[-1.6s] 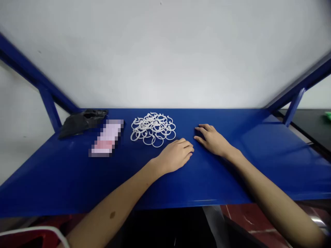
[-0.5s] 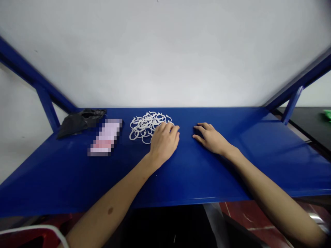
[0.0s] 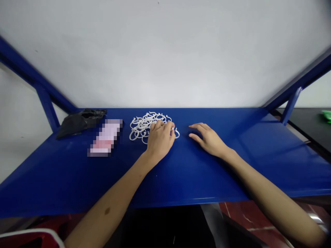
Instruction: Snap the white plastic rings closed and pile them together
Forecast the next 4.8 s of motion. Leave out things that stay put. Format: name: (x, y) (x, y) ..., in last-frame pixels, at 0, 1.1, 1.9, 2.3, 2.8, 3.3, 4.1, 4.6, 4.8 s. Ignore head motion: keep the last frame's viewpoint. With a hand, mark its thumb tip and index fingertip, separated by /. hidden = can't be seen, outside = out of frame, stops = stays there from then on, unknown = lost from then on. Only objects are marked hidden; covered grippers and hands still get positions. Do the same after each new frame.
white plastic ring: (174, 134) (206, 130) (210, 127) stops
white plastic ring: hidden hidden (187, 133) (184, 139) (184, 140) (207, 126) stops
left hand: (172, 130)/(174, 129) (171, 132)/(173, 127) (184, 137)/(184, 134) (179, 135)/(181, 138) (180, 138)/(182, 141) (159, 130)/(161, 128) (181, 135)/(181, 132) (177, 135)/(180, 125) (178, 137)/(182, 125)
right hand: (192, 136)/(189, 128) (204, 125)/(202, 126) (189, 134)/(188, 129) (188, 139)/(184, 141) (189, 141)/(181, 139) (210, 122)/(210, 116) (190, 135)/(189, 133) (188, 142)/(187, 145) (188, 143)/(184, 144)

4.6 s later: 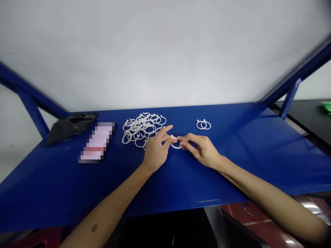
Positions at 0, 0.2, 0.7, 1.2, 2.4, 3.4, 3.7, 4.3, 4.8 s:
white plastic ring: (176, 143) (177, 143) (180, 138) (179, 141) (204, 121) stops
white plastic ring: hidden hidden hidden hidden (179, 132) (179, 139) (179, 141) (199, 122) (196, 122)
white plastic ring: hidden hidden hidden hidden hidden hidden hidden (164, 129) (177, 133)
left hand: (172, 136)/(174, 126) (172, 138)/(176, 125) (177, 136)/(176, 129) (175, 138)/(176, 140) (180, 138)/(182, 138) (175, 136)/(179, 136) (176, 137)/(178, 139) (170, 131)/(173, 127) (182, 138)/(185, 133)
right hand: (182, 143)/(181, 146) (183, 144)/(179, 145) (184, 137)/(180, 135) (185, 140)/(177, 142) (183, 134)/(183, 131) (184, 140)/(177, 137) (183, 142)/(176, 138) (202, 117)/(201, 113) (183, 134)/(182, 132)

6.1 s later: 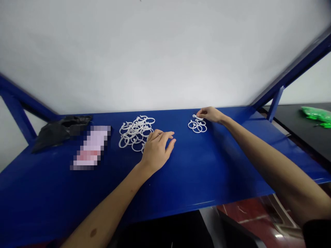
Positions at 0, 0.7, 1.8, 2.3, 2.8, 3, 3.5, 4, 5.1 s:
white plastic ring: hidden (159, 137) (173, 142) (176, 143) (185, 130) (203, 120) (209, 121) (210, 124) (210, 127)
white plastic ring: hidden hidden hidden hidden hidden (155, 140) (155, 140) (162, 140) (183, 141)
left hand: (173, 139)/(175, 133) (161, 134)/(164, 131) (175, 142)/(176, 132) (177, 146)/(178, 134) (171, 142)/(167, 127) (154, 136)/(157, 132) (155, 135)/(155, 134) (161, 133)/(163, 133) (177, 141)/(179, 138)
right hand: (198, 116)/(197, 116) (197, 115)/(195, 116) (181, 141)/(180, 140) (184, 143)/(180, 141) (191, 131)/(188, 130) (206, 122)/(204, 121) (214, 123)/(214, 122) (210, 124)/(211, 127) (186, 139)/(182, 139)

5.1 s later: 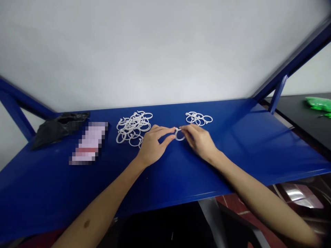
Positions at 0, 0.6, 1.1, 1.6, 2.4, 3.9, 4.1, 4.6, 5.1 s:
white plastic ring: (179, 134) (208, 119) hidden hidden hidden hidden hidden hidden hidden
white plastic ring: hidden hidden hidden (172, 130) (171, 139) (204, 123) (203, 124) hidden hidden
white plastic ring: hidden hidden hidden hidden hidden hidden hidden (155, 123) (173, 135)
left hand: (173, 135)/(176, 132) (145, 125)/(144, 118) (140, 123)/(142, 120) (174, 137)/(180, 131) (170, 132)/(172, 132) (149, 128)/(148, 126) (149, 127)/(149, 129) (160, 124)/(158, 129) (170, 132)/(170, 126)
right hand: (183, 133)/(179, 133) (209, 118)/(206, 112) (201, 116)/(198, 111) (178, 133)/(178, 130) (177, 140)/(175, 141) (205, 118)/(201, 117) (204, 117)/(201, 115) (186, 128)/(183, 123) (177, 135)/(179, 130)

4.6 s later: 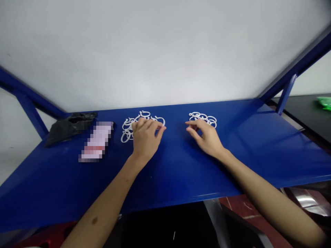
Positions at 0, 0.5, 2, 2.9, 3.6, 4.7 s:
white plastic ring: (159, 123) (177, 135) (206, 121) hidden hidden hidden
white plastic ring: hidden hidden hidden (176, 138) (198, 119) hidden
left hand: (163, 124)/(162, 129) (174, 132)/(173, 127) (154, 126)/(155, 127) (172, 133)/(174, 135) (152, 122)/(153, 121) (161, 129)/(162, 132)
right hand: (189, 128)/(186, 123) (180, 135)/(182, 131) (202, 117)/(200, 115) (180, 137)/(179, 138) (197, 115)/(197, 116) (177, 133)/(175, 131)

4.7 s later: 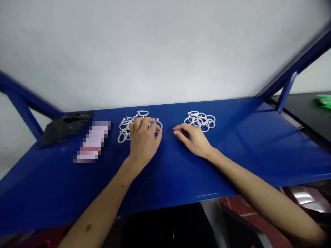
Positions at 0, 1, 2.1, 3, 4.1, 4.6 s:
white plastic ring: (157, 125) (175, 138) (188, 119) hidden hidden hidden
white plastic ring: hidden (150, 129) (152, 129) (165, 124) (170, 136) (169, 134)
left hand: (160, 128)/(160, 132) (170, 134)/(172, 138) (160, 128)/(158, 123) (165, 129)/(166, 132) (172, 130)/(170, 133) (171, 131)/(172, 125)
right hand: (176, 132)/(174, 131) (176, 137)/(176, 140) (189, 115)/(189, 119) (176, 123)/(177, 121) (172, 136)/(174, 138) (174, 134)/(172, 128)

